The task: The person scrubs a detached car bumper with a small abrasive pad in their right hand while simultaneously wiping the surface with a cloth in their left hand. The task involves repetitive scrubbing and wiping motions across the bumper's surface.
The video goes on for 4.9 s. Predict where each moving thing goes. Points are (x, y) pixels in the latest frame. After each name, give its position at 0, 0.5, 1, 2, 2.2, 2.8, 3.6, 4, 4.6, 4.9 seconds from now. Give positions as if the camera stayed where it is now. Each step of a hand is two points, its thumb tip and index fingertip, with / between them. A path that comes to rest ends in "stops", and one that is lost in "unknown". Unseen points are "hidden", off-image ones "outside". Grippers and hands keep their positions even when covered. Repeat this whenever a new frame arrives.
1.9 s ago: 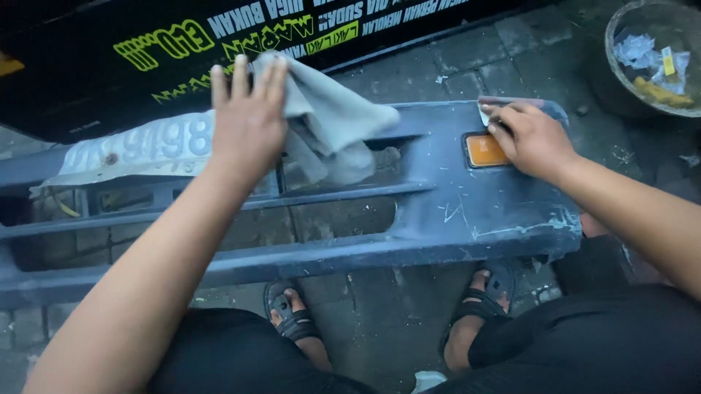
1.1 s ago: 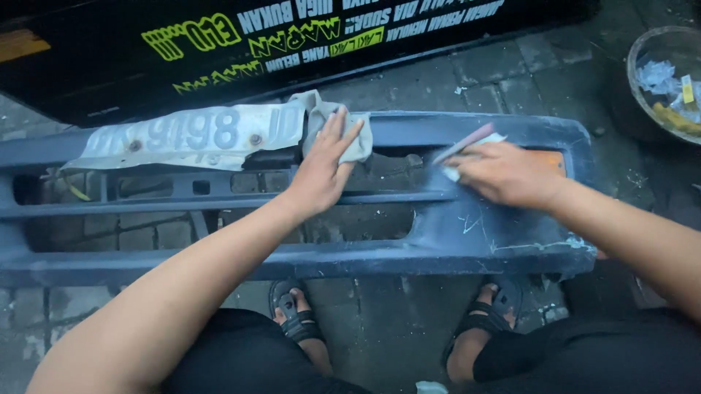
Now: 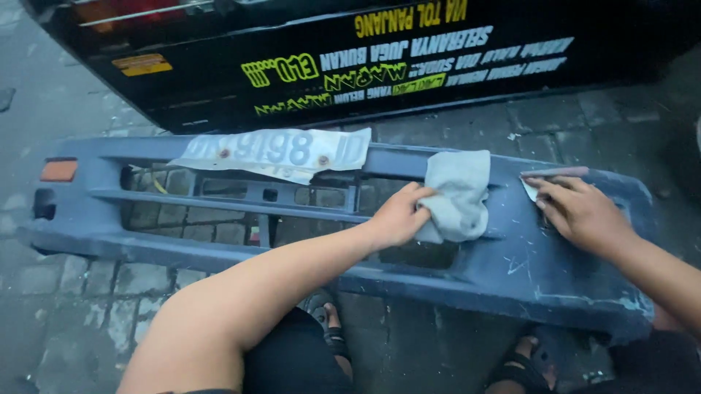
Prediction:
light gray cloth: (457, 196) (456, 202) (446, 210) (428, 227) (431, 228) (425, 216) (441, 218) (396, 216) (404, 218) (405, 214)
folded pink and white abrasive pad: (549, 178) (548, 178) (551, 178) (511, 189) (492, 200) (515, 191) (547, 181) (514, 205) (569, 172) (522, 192)
left hand: (430, 205)/(443, 193) (435, 235)/(461, 209) (415, 227)/(431, 211) (382, 224)/(390, 225) (389, 222)/(390, 226) (412, 209)/(403, 220) (419, 221)/(416, 224) (379, 221)/(374, 222) (387, 215)/(380, 219) (388, 215)/(381, 220)
right hand: (541, 206)/(530, 180) (538, 204)/(529, 179) (540, 207)/(530, 192) (500, 214)/(500, 208) (479, 227)/(477, 223) (503, 214)/(505, 214) (541, 206)/(539, 200) (502, 231)/(499, 229) (555, 192)/(554, 182) (522, 217)/(514, 207)

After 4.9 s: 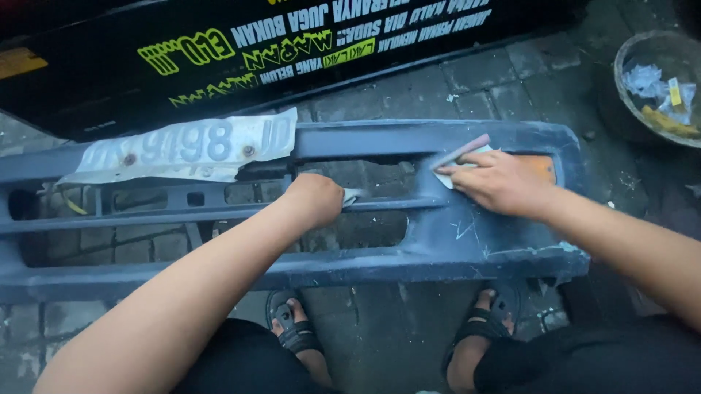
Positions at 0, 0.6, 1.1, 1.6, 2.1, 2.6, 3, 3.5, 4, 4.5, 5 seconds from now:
light gray cloth: (349, 197) (358, 182) (435, 197) (438, 192) (449, 211) (416, 179) (424, 186) (332, 209) (332, 202) (340, 214) (356, 259)
folded pink and white abrasive pad: (461, 156) (518, 132) (488, 141) (492, 139) (488, 138) (491, 142) (492, 141) (473, 177) (428, 228) (423, 225) (419, 225)
left hand: (331, 201)/(326, 207) (347, 169)/(361, 170) (398, 239)/(433, 228) (404, 237)/(450, 215) (472, 249)/(474, 241) (393, 194)/(411, 164) (424, 216)/(433, 204) (322, 228)/(327, 199) (331, 219)/(326, 194) (336, 229)/(335, 204) (356, 243)/(363, 235)
right hand: (464, 182)/(455, 172) (505, 154)/(505, 144) (485, 170)/(482, 163) (484, 166)/(482, 159) (482, 165)/(480, 159) (486, 169)/(484, 161) (484, 169)/(482, 164) (467, 195)/(464, 192) (410, 261)/(401, 251) (414, 249)/(405, 248) (410, 250)/(408, 253)

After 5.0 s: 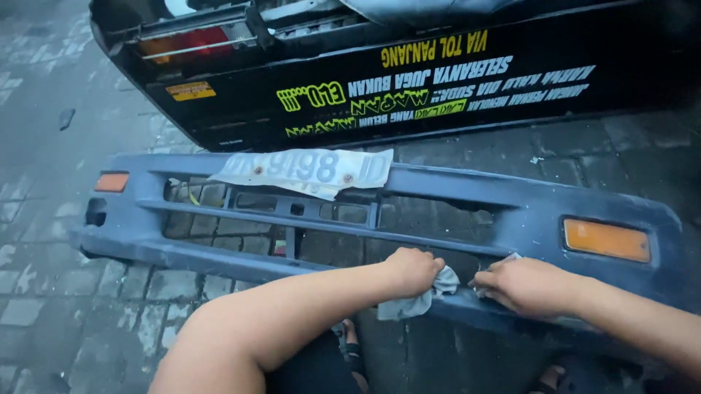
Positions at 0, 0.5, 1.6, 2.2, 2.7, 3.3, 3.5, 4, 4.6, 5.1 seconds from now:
light gray cloth: (425, 291) (442, 290) (476, 286) (440, 301) (501, 149) (486, 220) (482, 223) (462, 226) (416, 248) (418, 248)
folded pink and white abrasive pad: (495, 271) (512, 259) (519, 226) (561, 216) (540, 216) (569, 201) (591, 204) (538, 225) (538, 237) (519, 245)
left hand: (428, 275)/(435, 271) (444, 296)/(443, 295) (471, 292)/(487, 255) (460, 297)/(467, 280) (486, 213)/(516, 177) (478, 266)/(491, 251) (472, 263)/(494, 231) (450, 248)/(451, 233) (392, 247)/(391, 248) (394, 248)/(393, 246)
right hand: (483, 294)/(480, 296) (513, 263)/(501, 271) (518, 259)/(499, 241) (554, 247)/(537, 232) (532, 247)/(520, 238) (561, 237)/(563, 233) (574, 227)/(575, 214) (533, 251)/(529, 247) (550, 271)/(536, 261) (538, 277)/(516, 271)

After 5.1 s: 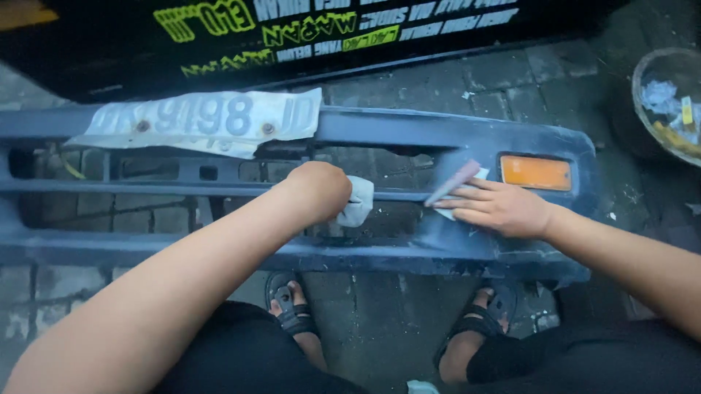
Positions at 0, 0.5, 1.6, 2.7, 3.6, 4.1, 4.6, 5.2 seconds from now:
light gray cloth: (355, 201) (356, 201) (374, 177) (400, 187) (411, 195) (409, 192) (401, 192) (395, 192)
folded pink and white abrasive pad: (456, 187) (445, 183) (519, 140) (487, 151) (497, 146) (464, 161) (505, 138) (503, 136)
left hand: (329, 205)/(327, 202) (327, 201)/(327, 201) (374, 156)/(377, 165) (383, 196)/(380, 196) (393, 205)/(411, 185) (392, 210)/(402, 193) (381, 206)/(384, 197) (373, 204)/(373, 202)
right hand: (473, 217)/(453, 213) (456, 218)/(439, 209) (508, 163)/(497, 139) (482, 180)/(462, 153) (492, 176)/(485, 164) (471, 195)/(455, 183) (506, 155)/(500, 150) (502, 157)/(495, 149)

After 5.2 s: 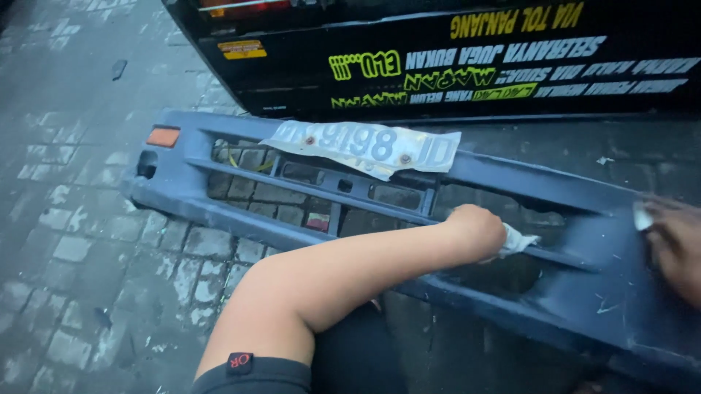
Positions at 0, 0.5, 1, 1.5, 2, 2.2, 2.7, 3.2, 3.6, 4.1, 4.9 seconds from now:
light gray cloth: (513, 241) (520, 244) (515, 246) (511, 245) (507, 244) (506, 246) (521, 207) (579, 185) (674, 242) (668, 294) (537, 294)
folded pink and white abrasive pad: (655, 211) (654, 219) (621, 226) (627, 221) (698, 207) (610, 224) (664, 204) (694, 221) outside outside (676, 216)
left hand: (486, 246)/(485, 245) (493, 254)/(491, 248) (486, 245)/(485, 247) (477, 249)/(487, 241) (475, 247)/(479, 240) (480, 249)/(475, 241) (544, 172)/(511, 164) (577, 233)/(605, 201) (664, 296)/(679, 288) (615, 333)/(674, 331) (471, 316)/(502, 304)
right hand: (649, 234)/(641, 224) (638, 249)/(628, 234) (613, 259)/(596, 241) (622, 248)/(600, 234) (675, 222)/(675, 220) (594, 254)/(588, 245) (650, 230)/(651, 216) (673, 242)/(669, 228) outside outside (671, 245)/(666, 234)

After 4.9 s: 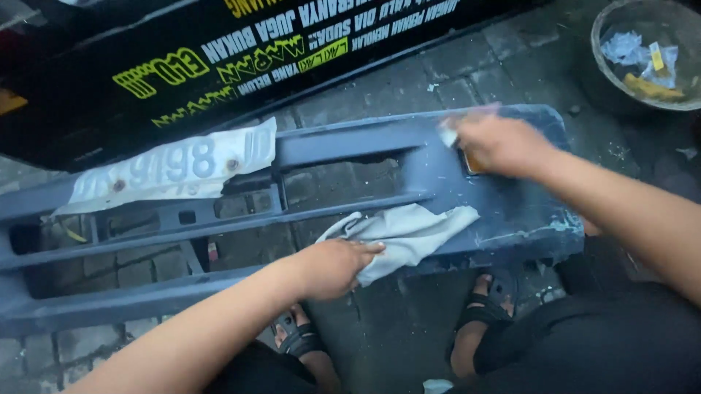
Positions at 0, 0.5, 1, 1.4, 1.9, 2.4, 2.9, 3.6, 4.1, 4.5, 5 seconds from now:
light gray cloth: (399, 235) (404, 234) (419, 231) (367, 135) (364, 172) (364, 178) (362, 177) (362, 178) (360, 178) (360, 180) (322, 121)
folded pink and white abrasive pad: (463, 123) (470, 126) (446, 145) (463, 130) (475, 108) (472, 122) (469, 119) (454, 130) (453, 133) (468, 128) (500, 103)
left hand: (353, 283)/(376, 258) (368, 268)/(363, 262) (392, 250)/(390, 246) (354, 137)/(375, 122) (371, 213)/(380, 193) (364, 216)/(374, 193) (364, 215)/(373, 192) (365, 215)/(374, 191) (361, 216)/(372, 192) (362, 218)/(372, 194) (315, 109)/(313, 81)
right hand: (469, 148)/(463, 141) (467, 155)/(463, 144) (451, 162)/(435, 146) (446, 174)/(422, 157) (479, 129)/(477, 116) (471, 141)/(467, 129) (465, 141)/(462, 127) (457, 155)/(436, 133) (457, 155)/(439, 137) (468, 152)/(459, 125) (501, 119)/(492, 104)

